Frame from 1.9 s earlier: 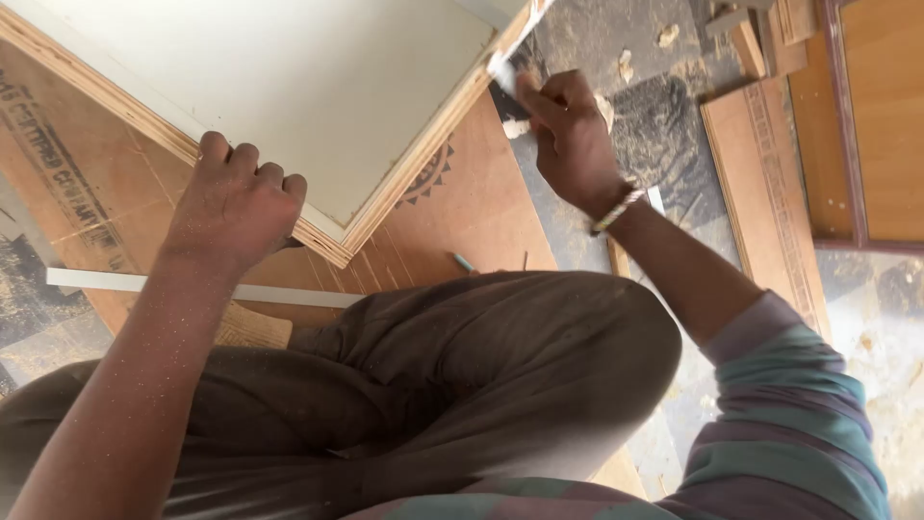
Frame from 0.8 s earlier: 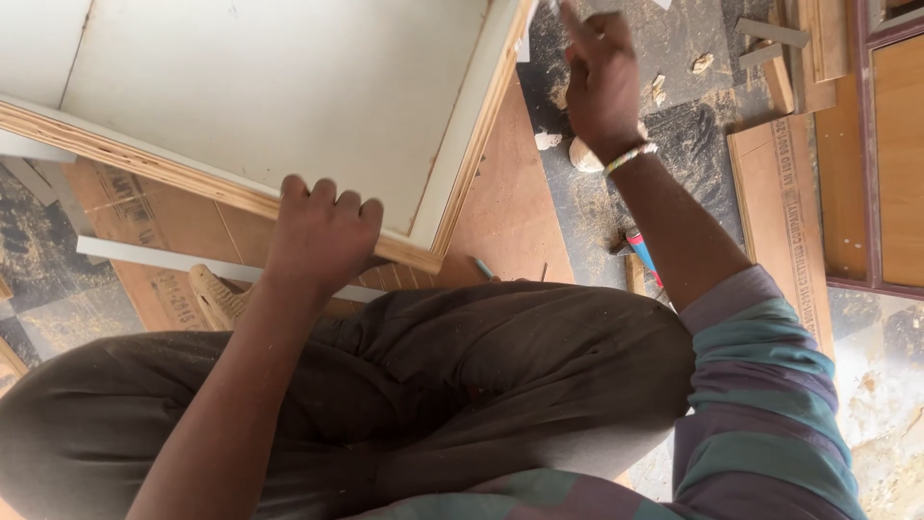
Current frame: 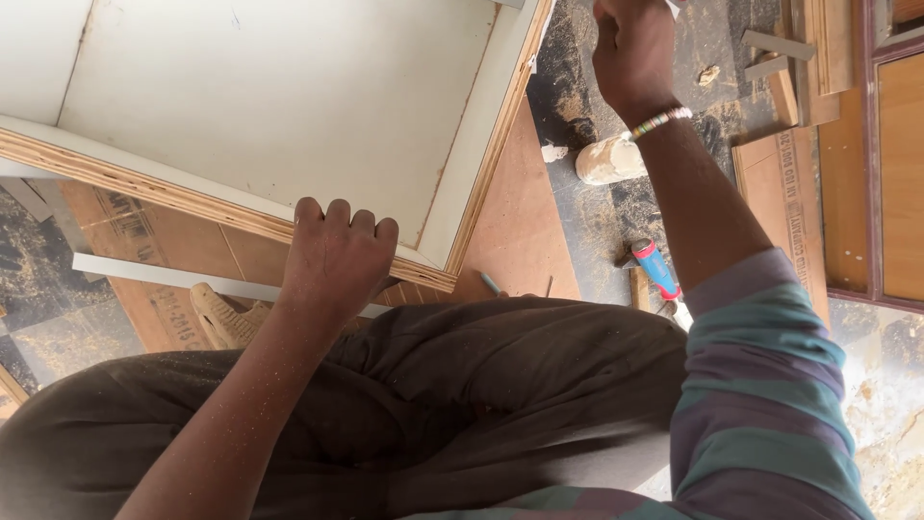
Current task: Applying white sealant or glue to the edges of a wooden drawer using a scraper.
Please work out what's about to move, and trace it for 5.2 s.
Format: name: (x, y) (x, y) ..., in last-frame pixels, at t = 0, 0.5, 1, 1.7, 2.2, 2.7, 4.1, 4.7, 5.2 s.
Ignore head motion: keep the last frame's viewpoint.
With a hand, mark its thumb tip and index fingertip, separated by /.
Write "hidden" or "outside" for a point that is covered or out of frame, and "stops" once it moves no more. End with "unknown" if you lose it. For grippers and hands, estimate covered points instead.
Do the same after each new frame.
white plywood drawer: (274, 94) (281, 99) (275, 89) (272, 80) (269, 87) (270, 85) (272, 98) (252, 108) (233, 98)
flat metal scraper: (568, 62) (563, 81) (571, 21) hidden hidden hidden (541, 48) (549, 56) (556, 64)
left hand: (362, 245)/(360, 255) (365, 245)/(363, 258) (398, 240)/(375, 237) (373, 231)/(374, 243) (378, 231)/(376, 241) (403, 248)/(378, 239) (427, 240)/(388, 212) (442, 215)/(400, 177) (443, 196)/(426, 168)
right hand: (612, 6)/(604, 13) (601, 86)/(565, 69) (588, 32)/(568, 24) outside/(612, 4) (584, 17)/(564, 14) outside/(602, 12) (574, 53)/(552, 57) (588, 32)/(590, 50) (568, 87)/(555, 80)

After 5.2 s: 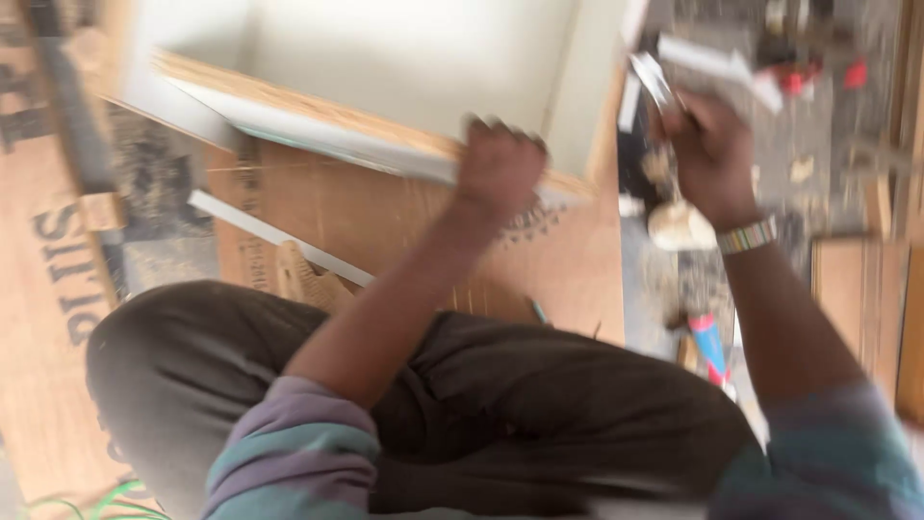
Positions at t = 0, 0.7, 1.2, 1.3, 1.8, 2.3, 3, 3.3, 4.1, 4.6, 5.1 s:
white plywood drawer: (383, 65) (385, 90) (374, 81) (372, 84) (376, 82) (375, 85) (375, 80) (381, 83) (391, 97) (374, 87) (368, 86)
flat metal scraper: (664, 94) (663, 82) (632, 103) (640, 89) (624, 98) (609, 107) (598, 150) (615, 109) (601, 188) (609, 132) (618, 77)
left hand: (525, 194)/(519, 164) (534, 190)/(495, 151) (513, 183)/(499, 133) (478, 182)/(475, 121) (452, 185)/(398, 137) (451, 185)/(395, 136) (450, 184)/(401, 132) (451, 184)/(398, 134) (455, 184)/(404, 128) (453, 167)/(399, 125) (454, 172)/(399, 128)
right hand: (671, 115)/(658, 108) (662, 93)/(657, 79) (670, 111)/(635, 89) (679, 100)/(648, 93) (658, 67)/(638, 71) (638, 127)/(614, 101) (640, 167)/(599, 142) (630, 138)/(610, 104) (651, 192)/(617, 173) (632, 75)/(631, 85) (652, 89)/(614, 66)

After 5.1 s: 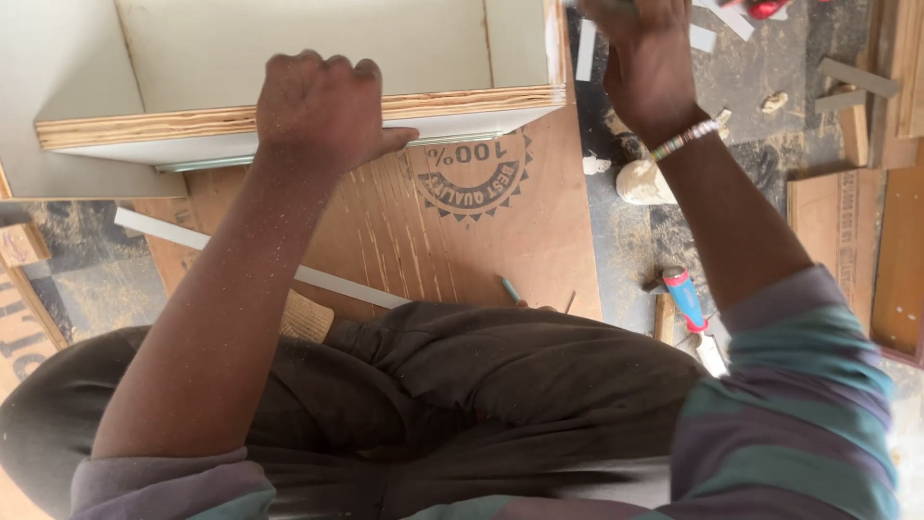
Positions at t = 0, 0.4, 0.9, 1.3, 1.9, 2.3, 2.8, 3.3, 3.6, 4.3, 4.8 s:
white plywood drawer: (296, 55) (288, 43) (292, 38) (300, 35) (296, 34) (307, 22) (309, 43) (343, 62) stops
flat metal scraper: (585, 6) hidden hidden hidden outside (664, 68) (757, 216) (754, 227) (752, 232) (749, 242) (712, 176)
left hand: (410, 144)/(341, 101) (413, 144)/(341, 110) (411, 143)/(356, 105) (405, 167)/(345, 127) (405, 172)/(344, 134) (418, 174)/(361, 131) (424, 173)/(379, 111) (615, 253)/(624, 198) (681, 224)/(679, 169) (630, 277)/(638, 242) (366, 207)/(316, 139)

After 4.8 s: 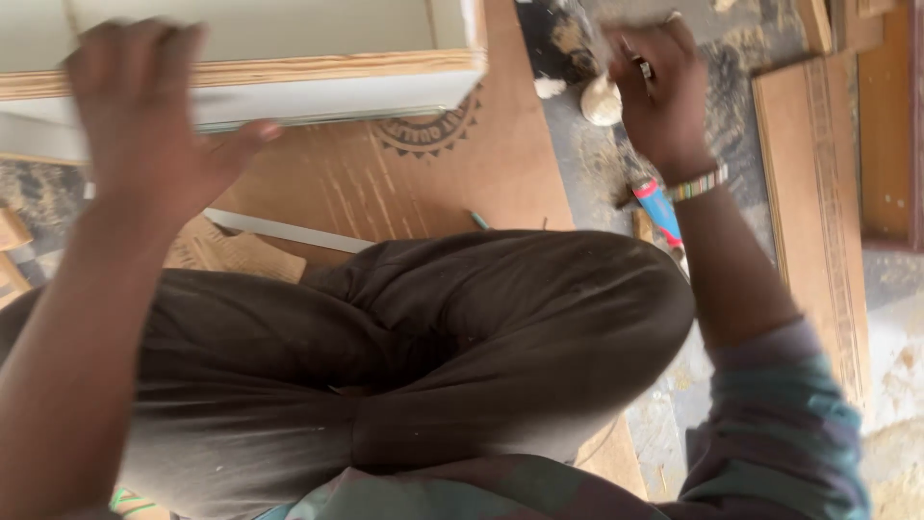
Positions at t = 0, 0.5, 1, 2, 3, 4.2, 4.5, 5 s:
white plywood drawer: (253, 40) (260, 39) (260, 43) (266, 17) (318, 44) (318, 44) (318, 44) (319, 36)
flat metal scraper: (614, 51) (532, 23) outside (749, 133) hidden (689, 167) (704, 127) (667, 39)
left hand: (264, 129)/(191, 57) (292, 116)/(216, 106) (298, 108)/(215, 100) (443, 25)/outside (627, 148)/(642, 87) (641, 161)/(638, 77) (635, 153)/(642, 107) (315, 111)/(258, 138)
right hand: (619, 53)/(617, 41) (568, 27)/(538, 8) outside (759, 144)/(767, 121) (671, 118)/(678, 120) (689, 194)/(703, 181) (701, 167)/(712, 146) (670, 75)/(671, 35)

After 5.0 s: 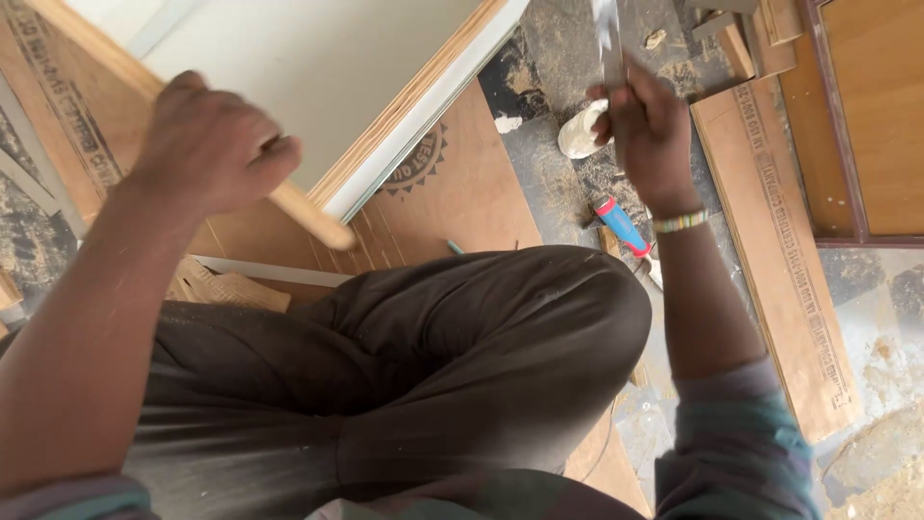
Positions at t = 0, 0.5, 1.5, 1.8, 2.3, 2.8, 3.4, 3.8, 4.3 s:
white plywood drawer: (296, 72) (285, 76) (282, 63) (281, 58) (276, 71) (276, 68) (292, 70) (300, 50) (302, 66)
flat metal scraper: (611, 51) (577, 5) outside outside (559, 4) (552, 15) outside outside hidden
left hand: (294, 139)/(243, 167) (253, 147)/(213, 177) (249, 139)/(215, 165) (245, 138)/(218, 165) (247, 144)/(217, 169) (252, 137)/(214, 165) (269, 145)/(237, 174) (298, 130)/(263, 165) (287, 131)/(259, 159)
right hand: (617, 82)/(614, 47) (583, 31)/outside (600, 7)/outside (602, 26)/outside (607, 13)/outside (588, 48)/(556, 12) (596, 26)/outside (569, 20)/outside unknown

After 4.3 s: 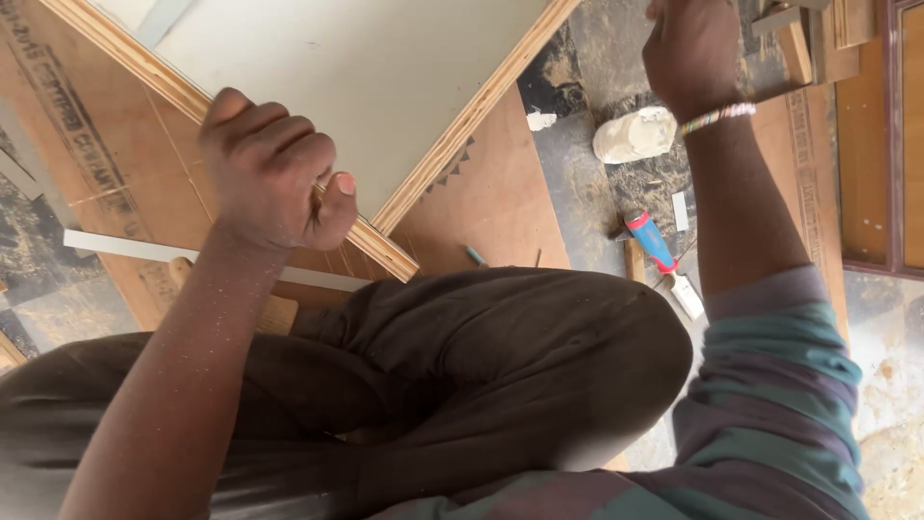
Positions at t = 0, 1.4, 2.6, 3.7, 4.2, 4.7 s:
white plywood drawer: (346, 69) (348, 85) (359, 93) (359, 93) (359, 93) hidden
flat metal scraper: hidden (532, 110) hidden (710, 180) (678, 180) (649, 88)
left hand: (344, 160)/(304, 183) (335, 164)/(298, 184) (652, 184)/(662, 123) (641, 190)/(657, 123) (610, 250)/(584, 218) unknown

